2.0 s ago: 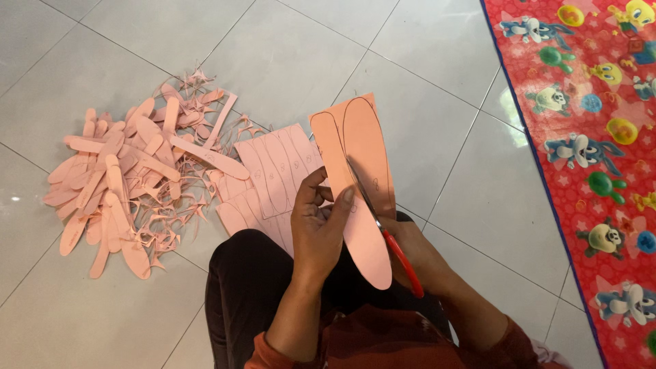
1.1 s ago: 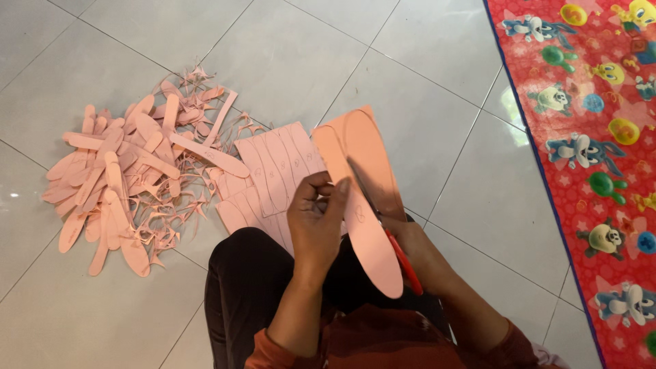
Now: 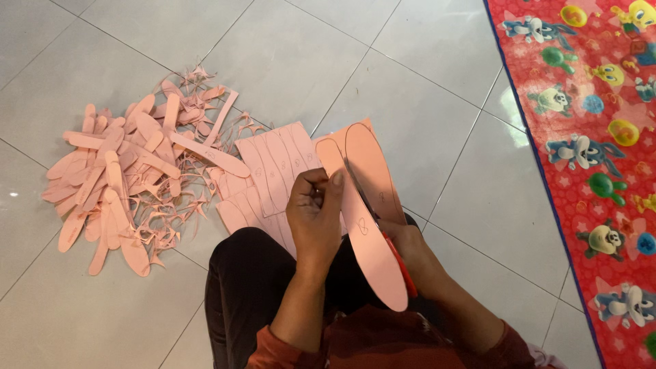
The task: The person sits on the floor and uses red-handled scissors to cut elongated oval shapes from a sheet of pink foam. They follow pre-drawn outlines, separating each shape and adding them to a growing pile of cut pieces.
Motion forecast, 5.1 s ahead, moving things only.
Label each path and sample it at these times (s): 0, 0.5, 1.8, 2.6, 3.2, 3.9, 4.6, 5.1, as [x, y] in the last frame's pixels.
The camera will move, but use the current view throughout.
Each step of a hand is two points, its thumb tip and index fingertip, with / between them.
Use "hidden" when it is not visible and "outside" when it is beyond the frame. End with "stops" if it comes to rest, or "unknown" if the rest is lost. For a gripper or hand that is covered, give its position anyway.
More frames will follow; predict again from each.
red-handled scissors: [378, 223] [379, 221] [381, 221] [384, 218] [383, 215] [381, 214] [367, 192] [373, 194]
pink foam oval shape: [362, 224] [369, 236] [374, 258] [375, 272] [351, 274] [334, 270] [294, 214] [293, 222]
pink foam strip with oval outline: [376, 176] [381, 183] [384, 188] [388, 186] [386, 191] [381, 194] [377, 177] [381, 185]
left hand: [340, 176]/[338, 178] [347, 184]/[344, 186] [349, 183]/[350, 194] [359, 189]/[361, 191] [357, 189]/[359, 191] [353, 190]/[358, 192] [345, 168]/[351, 168] [349, 174]/[355, 178]
right hand: [371, 243]/[365, 237] [369, 240]/[365, 233] [368, 231]/[366, 233] [375, 230]/[372, 226] [378, 225]/[373, 233] [377, 216]/[382, 240] [368, 197]/[351, 218] [376, 200]/[357, 218]

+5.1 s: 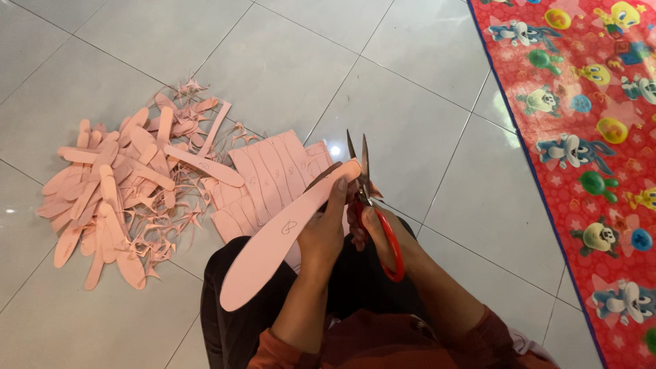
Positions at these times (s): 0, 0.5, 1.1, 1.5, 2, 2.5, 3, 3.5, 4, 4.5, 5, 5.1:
red-handled scissors: [366, 200] [369, 205] [370, 205] [373, 209] [371, 216] [371, 217] [370, 223] [370, 220] [374, 211] [386, 201] [377, 231] [379, 223]
pink foam oval shape: [287, 230] [274, 218] [275, 219] [268, 209] [262, 174] [261, 166] [262, 154] [267, 151] [204, 164] [241, 171] stops
pink foam strip with oval outline: [373, 191] [351, 189] hidden hidden hidden hidden hidden [341, 220] [328, 220] [326, 183] [349, 230] [356, 235]
left hand: [341, 181]/[347, 184] [336, 180]/[334, 169] [349, 184]/[342, 172] [346, 184]/[339, 171] [342, 182]/[323, 169] [340, 183]/[322, 164] [335, 188]/[317, 160] [335, 189]/[318, 158] [278, 173]/[239, 169] [333, 188]/[329, 194] [351, 207]/[343, 188] [351, 212]/[337, 183]
right hand: [368, 205]/[351, 223] [366, 212]/[364, 235] [373, 213]/[351, 219] [370, 218]/[365, 236] [366, 226]/[358, 233] [369, 227]/[371, 247] [367, 233]/[386, 253] [363, 228]/[386, 249] [368, 218]/[378, 240] [380, 209]/[377, 226] [369, 238]/[372, 241] [375, 238]/[370, 239]

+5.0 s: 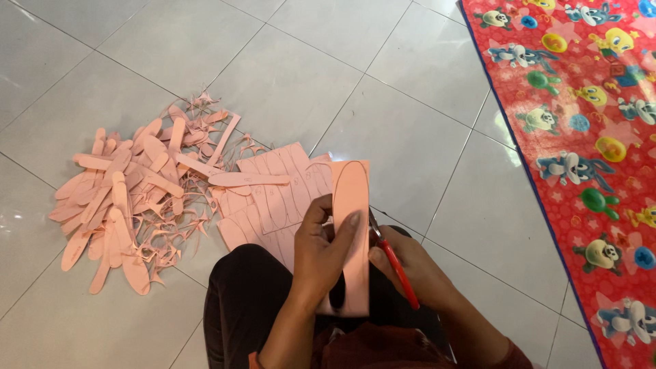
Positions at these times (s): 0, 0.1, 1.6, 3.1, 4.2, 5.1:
red-handled scissors: [380, 241] [382, 233] [388, 251] [384, 248] [389, 238] [389, 229]
pink foam strip with oval outline: [353, 238] [360, 242] [365, 262] [362, 254] [365, 266] [352, 270]
left hand: [355, 217]/[347, 198] [355, 221]/[341, 193] [359, 223]/[341, 193] [347, 205]/[346, 195] [359, 213]/[355, 198] [361, 220]/[360, 207]
right hand: [372, 248]/[375, 251] [378, 248]/[373, 249] [379, 260]/[376, 268] [381, 254]/[381, 277] [383, 246]/[387, 265] [387, 239]/[389, 258]

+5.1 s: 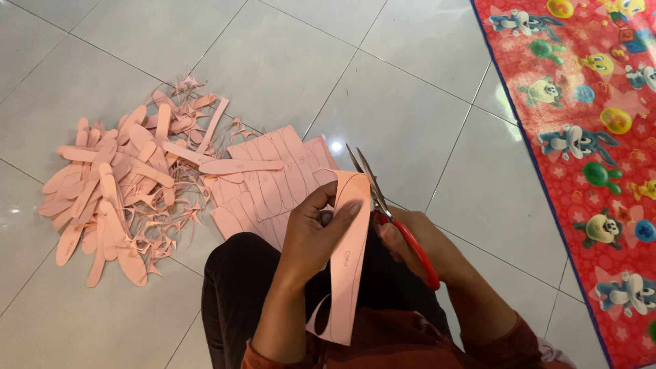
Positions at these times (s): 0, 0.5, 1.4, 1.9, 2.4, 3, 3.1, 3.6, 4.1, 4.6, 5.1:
red-handled scissors: [385, 213] [385, 202] [377, 197] [383, 206] [384, 214] [372, 218] [373, 216] stops
pink foam strip with oval outline: [347, 257] [340, 245] [307, 210] [296, 215] [282, 203] [267, 174] [269, 173] [274, 173] [273, 150] [278, 141] [289, 140]
left hand: [356, 205]/[355, 191] [358, 198]/[357, 184] [352, 181]/[346, 165] [350, 181]/[351, 164] [344, 180]/[346, 165] [343, 174]/[344, 173] [347, 174]/[351, 177] [354, 179]/[361, 184] [349, 173]/[352, 178] [351, 172]/[357, 178] [359, 183]/[363, 187]
right hand: [383, 224]/[387, 242] [384, 209]/[379, 226] [378, 200]/[362, 222] [384, 212]/[366, 227] [387, 226]/[380, 243] [367, 228]/[369, 241] [369, 229]/[364, 238] [380, 227]/[365, 236] [378, 226]/[381, 241] [374, 221]/[383, 241] [372, 224]/[383, 243]

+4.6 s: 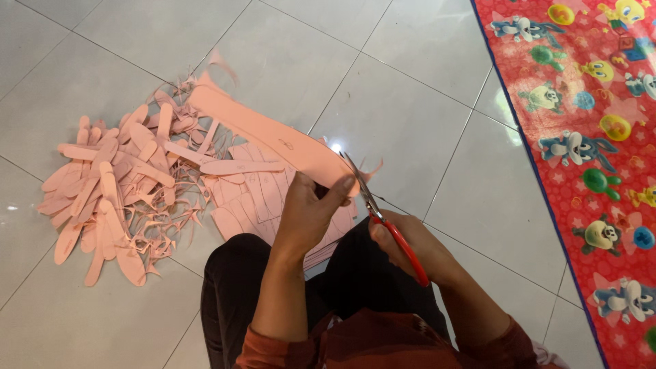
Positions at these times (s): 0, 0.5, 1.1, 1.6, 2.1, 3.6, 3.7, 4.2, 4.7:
pink foam strip with oval outline: [280, 142] [291, 141] [297, 139] [306, 142] [304, 144] [330, 160] [324, 167] [334, 176] [332, 175]
left hand: [353, 175]/[358, 181] [361, 186]/[364, 190] [340, 172]/[336, 170] [349, 182]/[343, 178] [338, 173]/[331, 165] [347, 178]/[341, 167] [335, 175]/[327, 159] [346, 184]/[341, 169] [344, 183]/[339, 168]
right hand: [375, 224]/[384, 244] [373, 227]/[383, 246] [372, 227]/[385, 246] [375, 227]/[382, 247] [372, 229]/[384, 244] [378, 221]/[390, 248] [373, 229]/[388, 251] [384, 244]/[369, 228] [382, 238]/[381, 241]

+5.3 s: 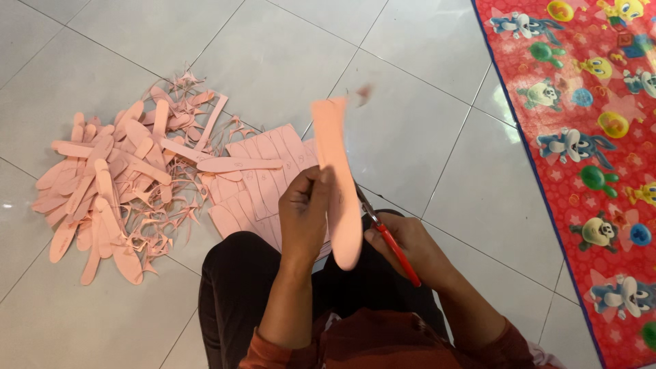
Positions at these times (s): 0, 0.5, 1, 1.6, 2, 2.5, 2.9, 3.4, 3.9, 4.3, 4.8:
pink foam strip with oval outline: [337, 182] [361, 211] [367, 223] [367, 227] [369, 226] [372, 249] [373, 253] [367, 252] [372, 265] [358, 267] [356, 272]
left hand: [328, 173]/[334, 172] [353, 193]/[333, 157] [359, 195]/[339, 162] [360, 199]/[339, 163] [361, 199]/[340, 165] [355, 186]/[341, 166] [356, 188]/[342, 167] [354, 188]/[344, 166] [368, 197]/[358, 175] [363, 201]/[357, 178] [365, 209]/[364, 190]
right hand: [369, 232]/[381, 243] [375, 232]/[363, 220] [373, 232]/[365, 223] [369, 247]/[367, 231] [367, 248]/[364, 230] [368, 236]/[363, 215] [364, 240]/[363, 225] [368, 232]/[373, 238] [380, 225]/[368, 223] [377, 228]/[371, 230] [379, 229]/[370, 230]

